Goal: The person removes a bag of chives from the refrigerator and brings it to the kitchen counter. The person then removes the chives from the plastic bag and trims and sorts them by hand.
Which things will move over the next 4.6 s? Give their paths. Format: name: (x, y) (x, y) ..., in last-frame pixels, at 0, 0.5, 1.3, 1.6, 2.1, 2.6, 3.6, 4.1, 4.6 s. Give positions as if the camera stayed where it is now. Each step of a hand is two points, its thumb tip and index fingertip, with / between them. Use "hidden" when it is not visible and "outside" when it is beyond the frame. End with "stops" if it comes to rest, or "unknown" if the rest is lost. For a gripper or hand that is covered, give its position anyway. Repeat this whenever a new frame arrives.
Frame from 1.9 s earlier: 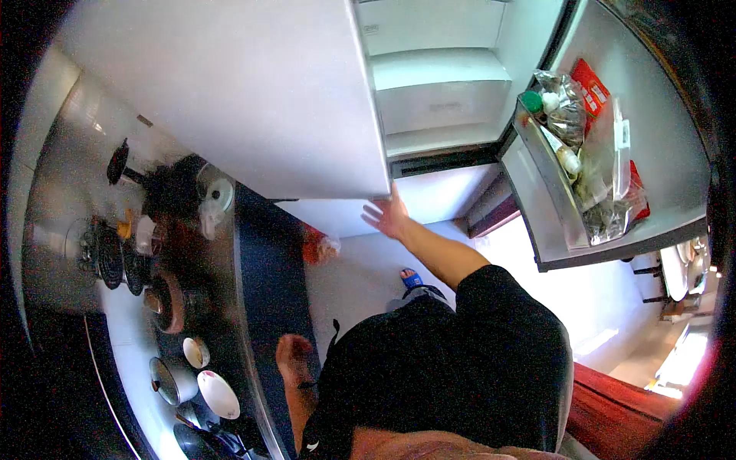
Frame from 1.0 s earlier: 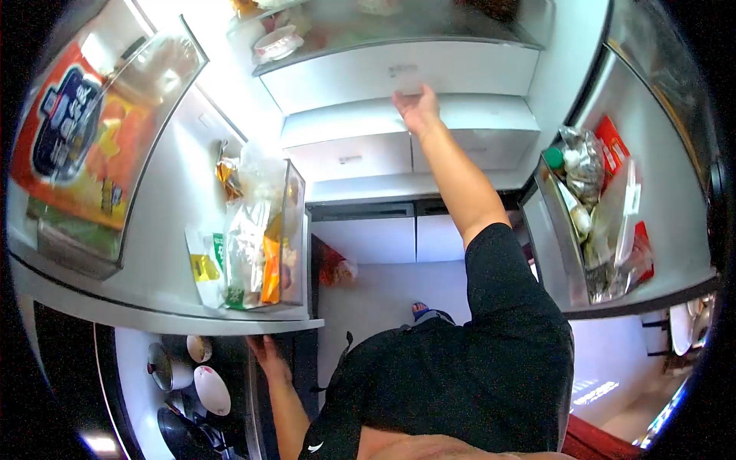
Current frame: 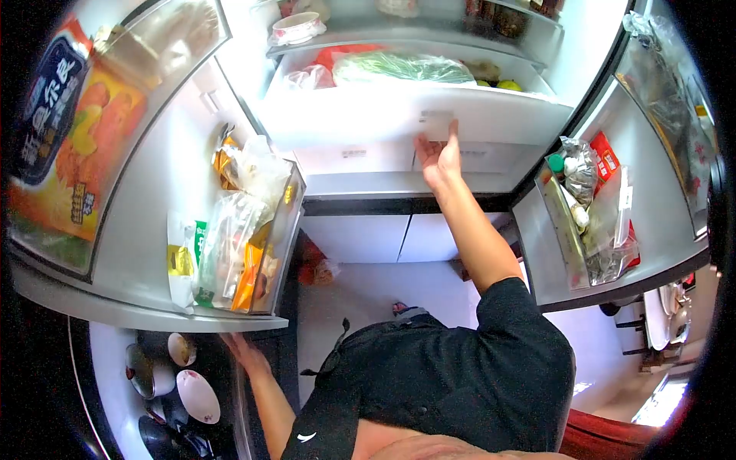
bag of chives: (400, 69) (372, 69) (371, 72) (371, 70) (380, 49) (361, 45) (372, 170) (358, 196) hidden
wide white refrigerator drawer: (420, 115) (416, 112) (416, 112) (416, 112) (416, 112) (416, 112) (416, 112) (418, 118) (409, 90)
left hand: (230, 329)/(219, 323) (225, 335)/(218, 324) (251, 354)/(238, 349) (256, 357)/(243, 353) (297, 346)/(296, 335) (341, 216)/(317, 190) (318, 188)/(343, 149) (292, 247)/(327, 197) unknown
right hand: (455, 122)/(434, 126) (373, 76)/(371, 55) (379, 81)/(363, 50) (388, 77)/(365, 51) (398, 41)/(373, 13) (405, 1)/outside (481, 71)/(470, 84) (429, 112)/(431, 115) (421, 84)/(421, 81)

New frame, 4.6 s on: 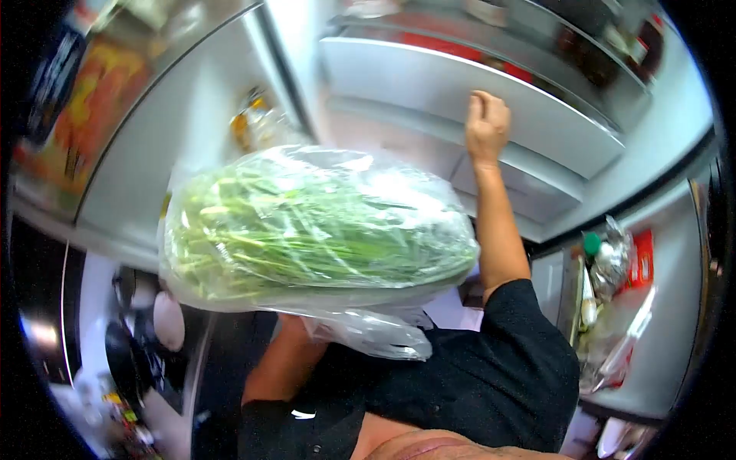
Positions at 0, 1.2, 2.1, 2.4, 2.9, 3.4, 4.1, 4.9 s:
bag of chives: hidden hidden hidden hidden hidden outside (233, 452) outside
left refrigerator door: (132, 144) (186, 213) (286, 258) (286, 258) (286, 258) (286, 258) hidden hidden
right refrigerator door: (655, 287) (655, 287) (655, 287) (646, 301) (556, 305) hidden hidden hidden
wide white refrigerator drawer: (469, 98) (557, 107) (557, 107) (557, 107) hidden hidden hidden hidden
right hand: (477, 97)/(478, 94) (215, 283)/(209, 270) (492, 376)/(498, 373) (539, 359)/(547, 351) (474, 331)/(478, 318) (332, 332)/(326, 316) (206, 389)/(204, 387) outside/(221, 458)

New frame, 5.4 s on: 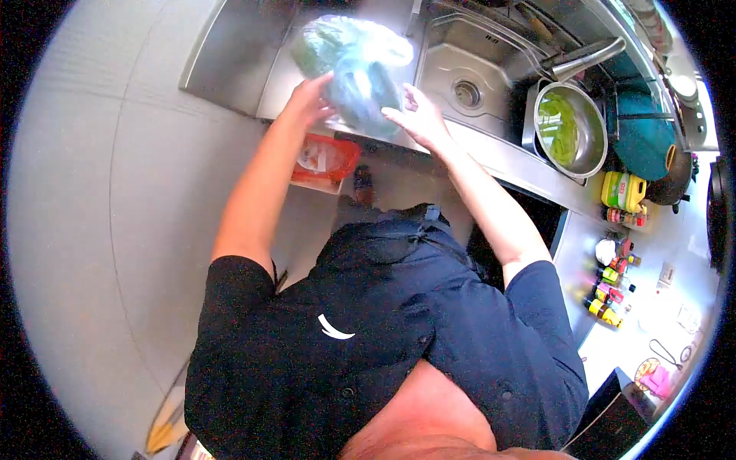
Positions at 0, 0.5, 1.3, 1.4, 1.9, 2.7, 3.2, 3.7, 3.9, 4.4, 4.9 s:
bag of chives: (354, 67) (333, 74) (298, 89) (286, 90) (281, 74) (273, 84) (274, 65) (292, 70) (288, 78) (275, 85) (296, 77)
left hand: (332, 68)/(334, 77) (328, 97)/(317, 90) (223, 122)/(229, 122) (200, 125)/(205, 122) (237, 152)/(239, 130) (209, 147)/(217, 142) (290, 99)/(290, 91) (277, 110)/(261, 78) (271, 127)/(242, 88) (260, 133)/(240, 102) (276, 119)/(266, 92)
right hand: (384, 115)/(405, 87) (347, 129)/(341, 82) outside outside (311, 21)/outside (322, 129)/(319, 104) (304, 38)/(303, 24) (341, 55)/(335, 25) (334, 58)/(334, 34) (286, 32)/(287, 32) (362, 145)/(364, 147)

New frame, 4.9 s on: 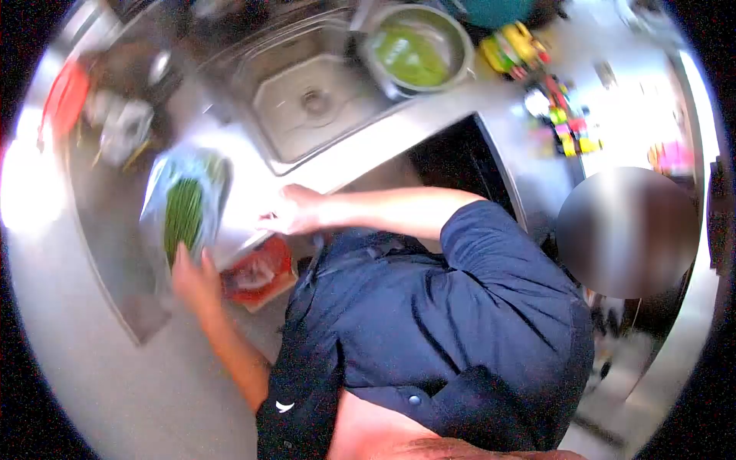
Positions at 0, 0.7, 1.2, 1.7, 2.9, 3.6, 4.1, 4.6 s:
left hand: (201, 255)/(180, 243) (404, 212)/(396, 198) (484, 243)/(479, 232) (489, 241)/(485, 229) (485, 227)/(483, 216) (490, 228)/(488, 217) (491, 232)/(489, 222) (470, 236)/(464, 226)
right hand: (261, 227)/(265, 224) (487, 260)/(484, 260) (554, 296)/(552, 296) (558, 292)/(560, 294) (598, 284)/(603, 281) (588, 287)/(597, 284) (536, 283)/(537, 282) (554, 207)/(556, 203)

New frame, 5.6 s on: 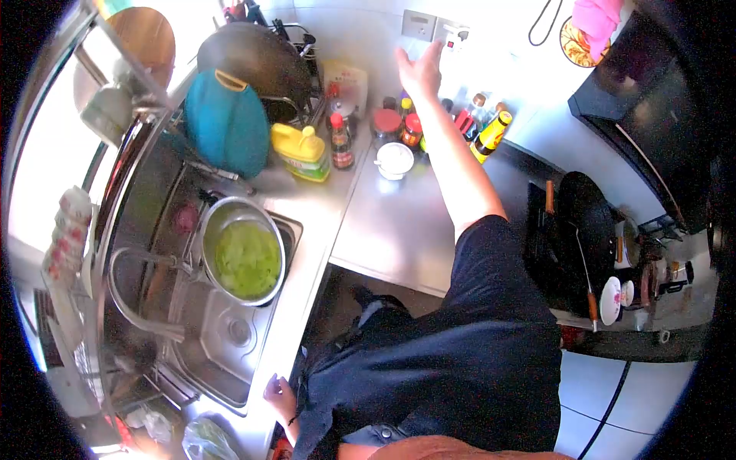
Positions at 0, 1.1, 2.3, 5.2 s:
left hand: (281, 379)/(275, 374) (269, 356)/(264, 353) (258, 431)/(254, 430) unknown
right hand: (396, 50)/(441, 40) (404, 18)/(433, 18) unknown

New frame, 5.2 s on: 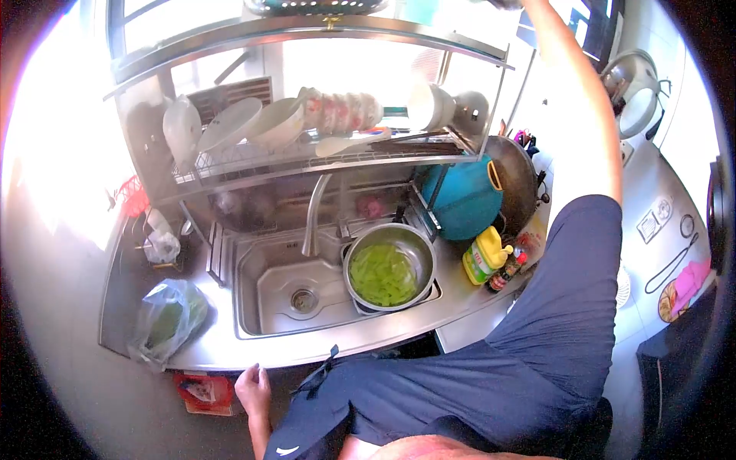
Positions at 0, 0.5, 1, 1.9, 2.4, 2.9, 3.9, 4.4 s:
steel colander: hidden (462, 10) hidden hidden (238, 354) (278, 294) (286, 287) (287, 292)

